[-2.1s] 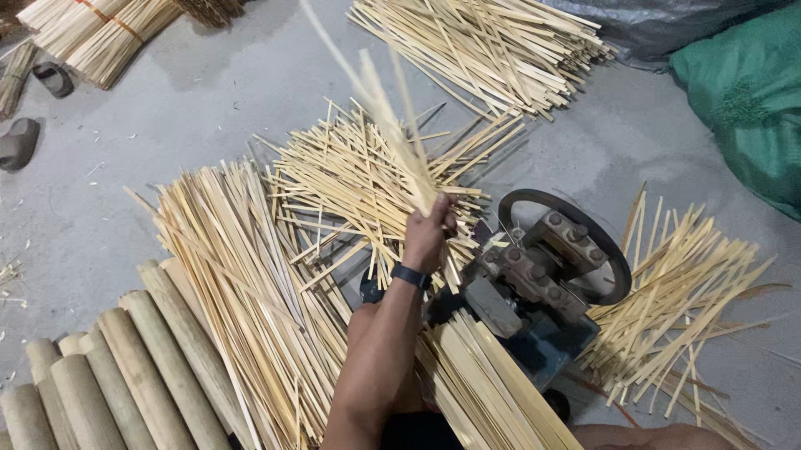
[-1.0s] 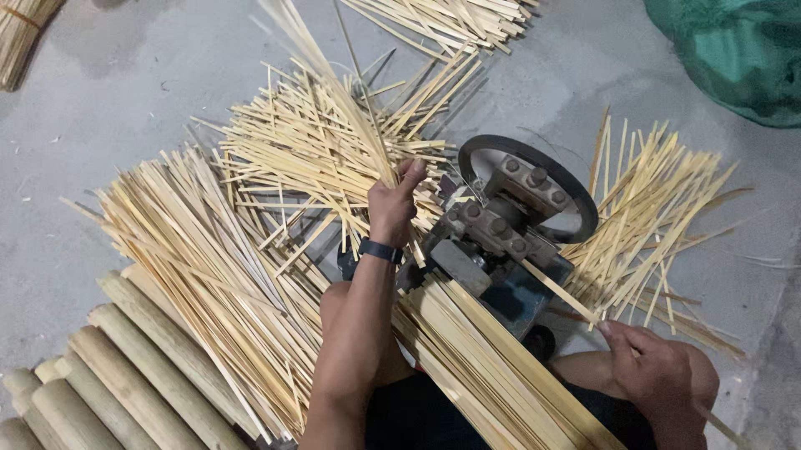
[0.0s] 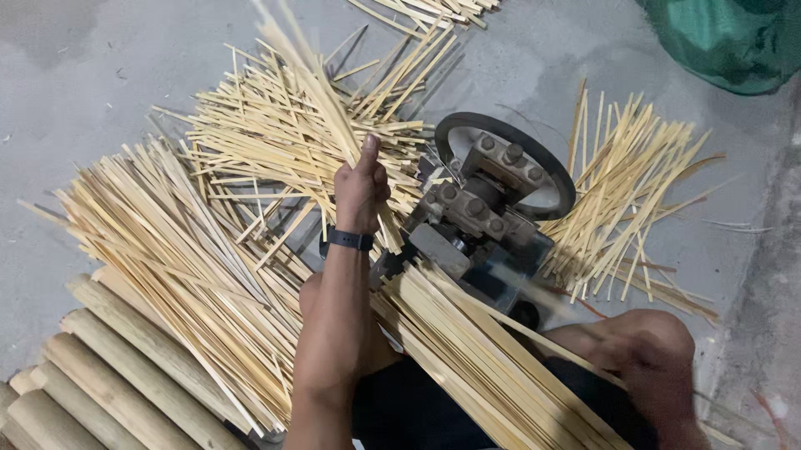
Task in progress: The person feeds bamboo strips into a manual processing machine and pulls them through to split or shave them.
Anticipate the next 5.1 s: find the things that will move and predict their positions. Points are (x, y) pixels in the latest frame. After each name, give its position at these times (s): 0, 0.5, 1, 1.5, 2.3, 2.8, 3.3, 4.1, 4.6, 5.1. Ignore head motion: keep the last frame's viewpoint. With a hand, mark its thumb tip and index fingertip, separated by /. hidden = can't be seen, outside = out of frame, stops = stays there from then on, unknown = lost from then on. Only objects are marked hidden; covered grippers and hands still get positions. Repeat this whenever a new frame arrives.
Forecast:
bunch of shaved bamboo strips: (332, 112) (333, 115) (330, 120) (254, 117) (338, 115) (465, 150) (713, 217) (758, 212) hidden hidden
thin bamboo strip: (601, 335) (588, 313) hidden hidden hidden hidden hidden hidden hidden hidden
thin bamboo strip: (563, 352) (563, 352) (549, 346) (611, 316) hidden hidden hidden hidden hidden hidden
left hand: (369, 138)/(378, 156) (385, 143)/(392, 157) (363, 138)/(385, 151) (299, 139)/(320, 140) (366, 125)/(384, 143) unknown
right hand: (604, 351)/(604, 350) (566, 304)/(570, 294) (563, 359)/(563, 353) (629, 334)/(628, 324) (570, 335)/(574, 328) (556, 338)/(557, 330) (702, 378)/(638, 281) (730, 222)/(713, 224) (503, 365)/(503, 350) (628, 340)/(623, 327)

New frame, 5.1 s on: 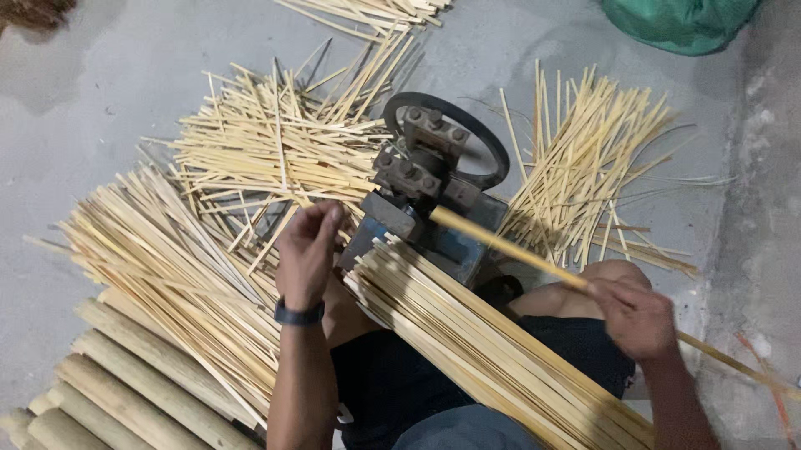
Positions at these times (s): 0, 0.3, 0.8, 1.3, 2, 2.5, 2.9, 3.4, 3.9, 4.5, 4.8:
bunch of shaved bamboo strips: hidden hidden hidden (303, 129) (310, 140) (320, 133) (290, 136) (300, 135) (319, 141) (272, 153) (288, 146)
thin bamboo strip: (595, 290) (593, 273) (543, 255) (303, 129) hidden hidden hidden hidden hidden hidden hidden
thin bamboo strip: hidden hidden hidden hidden (570, 274) (392, 178) hidden hidden hidden hidden hidden
thin bamboo strip: hidden hidden hidden hidden hidden hidden (559, 324) (562, 273) (510, 239) hidden hidden
thin bamboo strip: hidden hidden hidden hidden hidden hidden hidden hidden hidden (578, 315) (593, 271)
left hand: (339, 214)/(340, 207) (333, 156)/(337, 157) (355, 144)/(367, 151) (354, 141)/(371, 143) (327, 137)/(349, 146) (347, 141)/(367, 148) (314, 143)/(340, 147) (323, 140)/(346, 150) (358, 147)/(367, 154) (299, 145)/(323, 143) (301, 141)/(323, 150)
right hand: (592, 293)/(587, 282) (585, 276)/(589, 259) (564, 274)/(568, 260) (537, 342)/(543, 340) (589, 287)/(589, 282) (557, 302)/(563, 289) (575, 332)/(577, 328) (573, 278)/(576, 272) (558, 277)/(560, 272) (606, 321)/(604, 315) (613, 286)/(618, 274)

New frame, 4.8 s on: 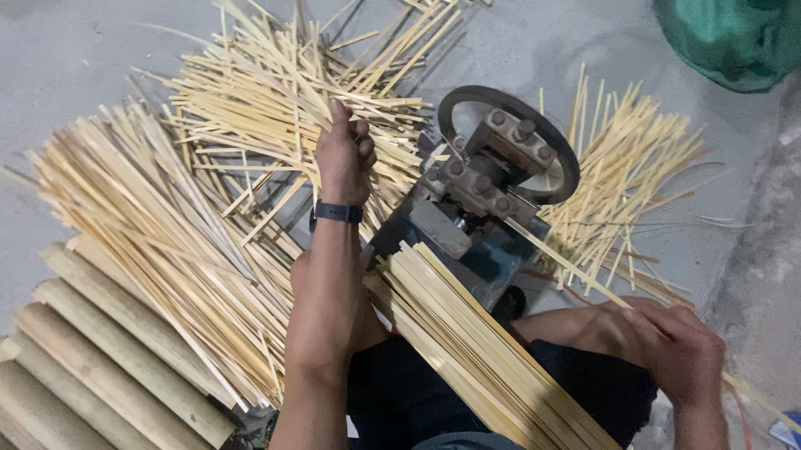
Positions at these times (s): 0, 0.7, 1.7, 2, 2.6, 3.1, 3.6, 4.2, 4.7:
bunch of shaved bamboo strips: (313, 103) (348, 108) (342, 108) (344, 109) (358, 107) (342, 101) (319, 101) (343, 106) (354, 109)
thin bamboo strip: (613, 297) (547, 260) hidden hidden hidden hidden hidden hidden hidden
thin bamboo strip: hidden hidden (632, 312) (626, 308) (547, 261) (412, 146) hidden hidden hidden
thin bamboo strip: hidden hidden hidden hidden hidden (547, 340) (587, 330) (602, 302) hidden
left hand: (331, 100)/(351, 115) (398, 119)/(403, 125) (376, 109)/(392, 126) (383, 112)/(393, 132) (398, 120)/(409, 131) (376, 106)/(396, 113) (348, 106)/(371, 111) (388, 112)/(394, 133) (389, 109)/(398, 129)
right hand: (632, 317)/(638, 306) (583, 297)/(588, 292) (633, 319)/(639, 306) (630, 313)/(635, 296) (593, 306)/(598, 300) (559, 352)/(556, 348) (591, 345)/(588, 335) (595, 302)/(599, 289) (561, 342)/(564, 334)

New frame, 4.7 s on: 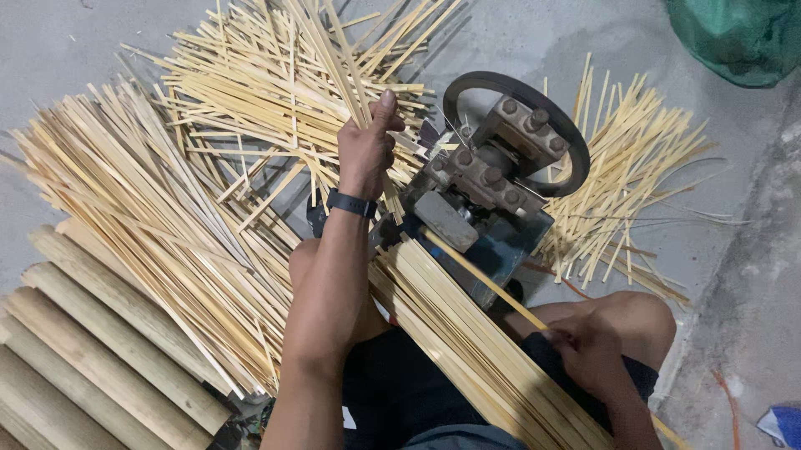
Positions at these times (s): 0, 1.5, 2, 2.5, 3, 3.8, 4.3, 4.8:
bunch of shaved bamboo strips: (350, 94) (351, 94) (351, 93) (343, 89) (353, 88) (299, 79) (317, 84) (331, 79)
thin bamboo strip: hidden (542, 332) (579, 328) (628, 311) (571, 273) hidden hidden hidden
thin bamboo strip: hidden hidden hidden (584, 325) (584, 325) (634, 316) (593, 287) (526, 223)
left hand: (387, 94)/(396, 115) (389, 91)/(395, 110) (390, 93)/(397, 109) (386, 94)/(392, 111) (398, 102)/(405, 122) (332, 85)/(355, 95) (357, 86)/(372, 110) (350, 83)/(368, 95)
right hand: (554, 332)/(557, 325) (537, 356)/(532, 328) (584, 337)/(581, 324) (654, 331)/(650, 329) (600, 294)/(599, 294) (642, 329)/(643, 323) (588, 282)/(589, 285) (555, 308)/(559, 299)

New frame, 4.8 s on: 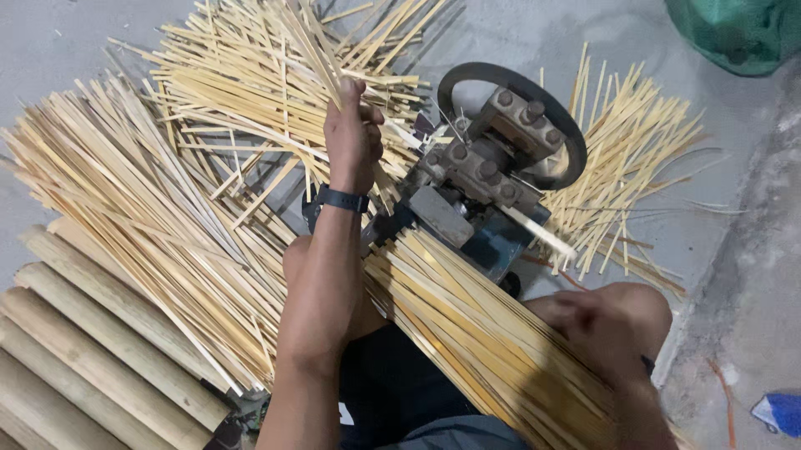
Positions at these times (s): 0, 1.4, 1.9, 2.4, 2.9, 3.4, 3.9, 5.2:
bunch of shaved bamboo strips: (328, 77) (361, 88) (292, 78) (350, 89) stops
thin bamboo strip: hidden hidden (628, 304) (588, 284) hidden hidden hidden hidden
thin bamboo strip: hidden hidden hidden hidden hidden (583, 334) (643, 306) (633, 309)
left hand: (348, 82)/(366, 93) (390, 92)/(407, 105) (320, 81)/(347, 92) (389, 93)/(397, 109) (387, 89)/(404, 105) (386, 87)/(400, 102) (384, 87)/(396, 108) (389, 93)/(398, 113)
right hand: (554, 308)/(559, 299) (552, 331)/(552, 322) (641, 320)/(644, 313) (600, 292)/(601, 282) (548, 334)/(553, 331) (570, 329)/(569, 322) (652, 327)/(656, 321) (644, 326)/(651, 316)

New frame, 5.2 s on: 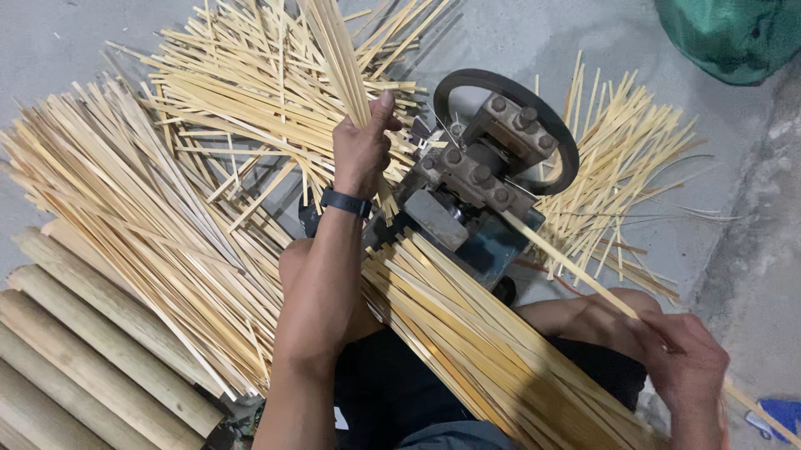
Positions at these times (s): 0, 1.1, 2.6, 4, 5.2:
bunch of shaved bamboo strips: (350, 90) (308, 81) (347, 83) (358, 83) (359, 90)
left hand: (386, 94)/(395, 113) (339, 80)/(363, 90) (376, 86)/(395, 97) (388, 88)/(400, 99) (393, 100)/(405, 117)
right hand: (637, 325)/(643, 316) (555, 346)/(559, 339) (585, 361)/(580, 348) (551, 343)/(551, 337) (590, 291)/(591, 282)

